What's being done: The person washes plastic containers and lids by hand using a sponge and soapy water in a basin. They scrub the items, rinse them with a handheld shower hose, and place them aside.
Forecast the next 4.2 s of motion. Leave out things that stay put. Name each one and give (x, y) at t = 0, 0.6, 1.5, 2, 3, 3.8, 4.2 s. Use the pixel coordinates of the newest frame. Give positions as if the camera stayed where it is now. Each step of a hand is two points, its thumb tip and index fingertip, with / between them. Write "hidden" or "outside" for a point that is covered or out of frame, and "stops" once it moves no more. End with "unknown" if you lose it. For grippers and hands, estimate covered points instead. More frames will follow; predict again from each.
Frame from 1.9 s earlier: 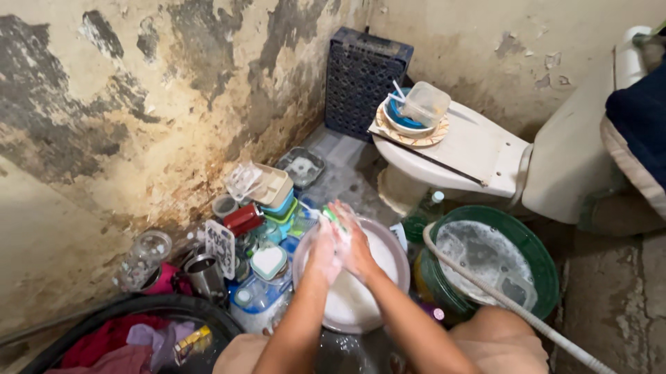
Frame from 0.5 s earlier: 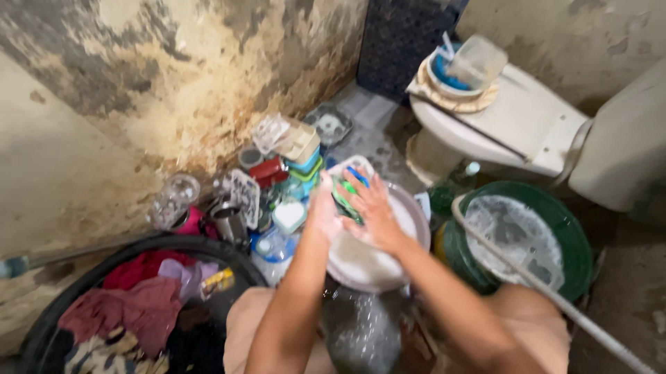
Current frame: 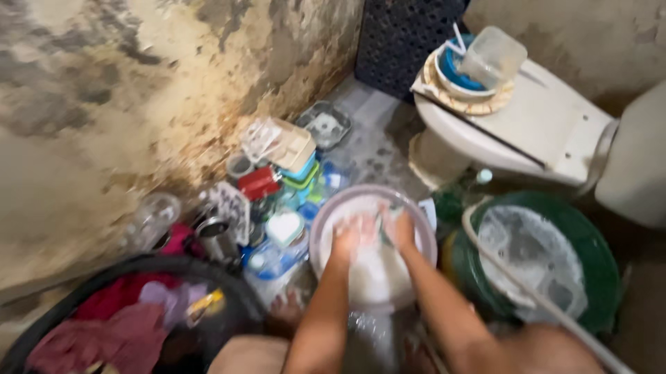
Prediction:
green and blue sponge: (386, 226) (349, 256) (385, 224) (389, 227) (375, 235) (366, 221) (366, 221)
clear rectangular plastic lid: (362, 223) (324, 242) (364, 226) (383, 256) (377, 261) (370, 251) (372, 245)
left hand: (354, 208)/(362, 214) (341, 228)/(347, 230) (352, 225)/(354, 220) (369, 237)/(372, 233) (360, 253)/(367, 245) (354, 243)/(364, 230) (360, 230)/(372, 220)
right hand: (379, 203)/(392, 208) (351, 250)/(347, 253) (374, 235)/(366, 220) (385, 247)/(386, 218) (374, 256)/(373, 237) (375, 236)/(376, 210) (379, 232)/(380, 206)

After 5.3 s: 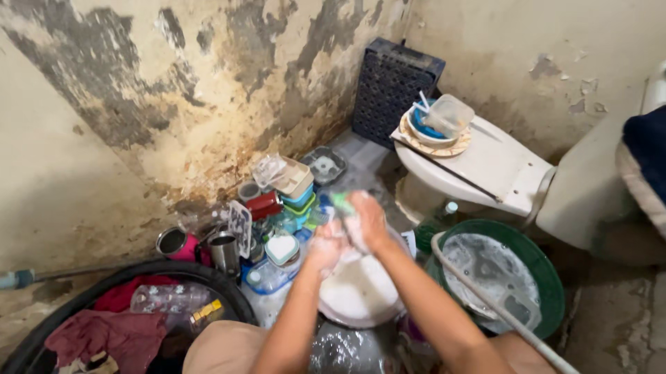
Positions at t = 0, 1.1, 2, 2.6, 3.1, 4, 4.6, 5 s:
green and blue sponge: (337, 204) (402, 214) (359, 206) (405, 188) (348, 200) (348, 209) (348, 248) (345, 248)
clear rectangular plastic lid: (341, 226) (368, 224) (352, 230) (356, 215) (341, 217) (335, 214) (293, 224) (242, 196)
left hand: (346, 234)/(341, 224) (351, 227)/(350, 217) (351, 231)/(350, 218) (338, 220)/(343, 203) (345, 232)/(337, 218) (320, 214)/(328, 204) (287, 216)/(286, 220) (282, 208)/(291, 219)
right hand: (351, 210)/(353, 197) (396, 200)/(396, 204) (348, 215)/(349, 198) (408, 177)/(393, 170) (335, 193)/(344, 195) (340, 214)/(344, 200) (351, 238)/(346, 239) (356, 235)/(345, 237)

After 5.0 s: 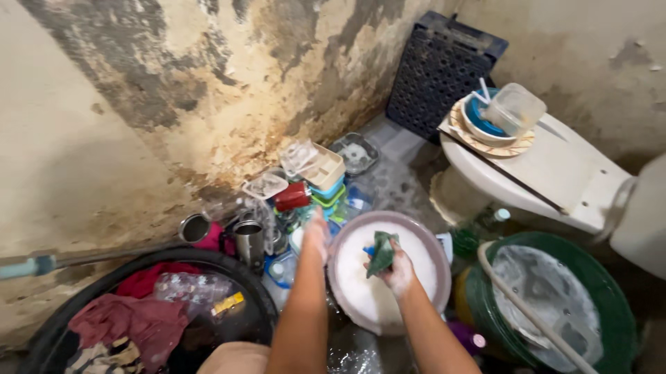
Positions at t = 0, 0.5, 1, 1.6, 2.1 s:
green and blue sponge: (380, 253) (400, 240) (419, 234) (417, 232) (419, 228)
small clear plastic container: (585, 353) (585, 353) hidden hidden (574, 273)
left hand: (317, 206)/(325, 217) (400, 235)/(396, 229) (419, 226)/(416, 221) (416, 225)/(414, 220) (416, 221)/(417, 218)
right hand: (393, 241)/(380, 241) (442, 240)/(437, 236) (553, 309)/(554, 312) (521, 321)/(519, 321) (589, 265)/(575, 262)

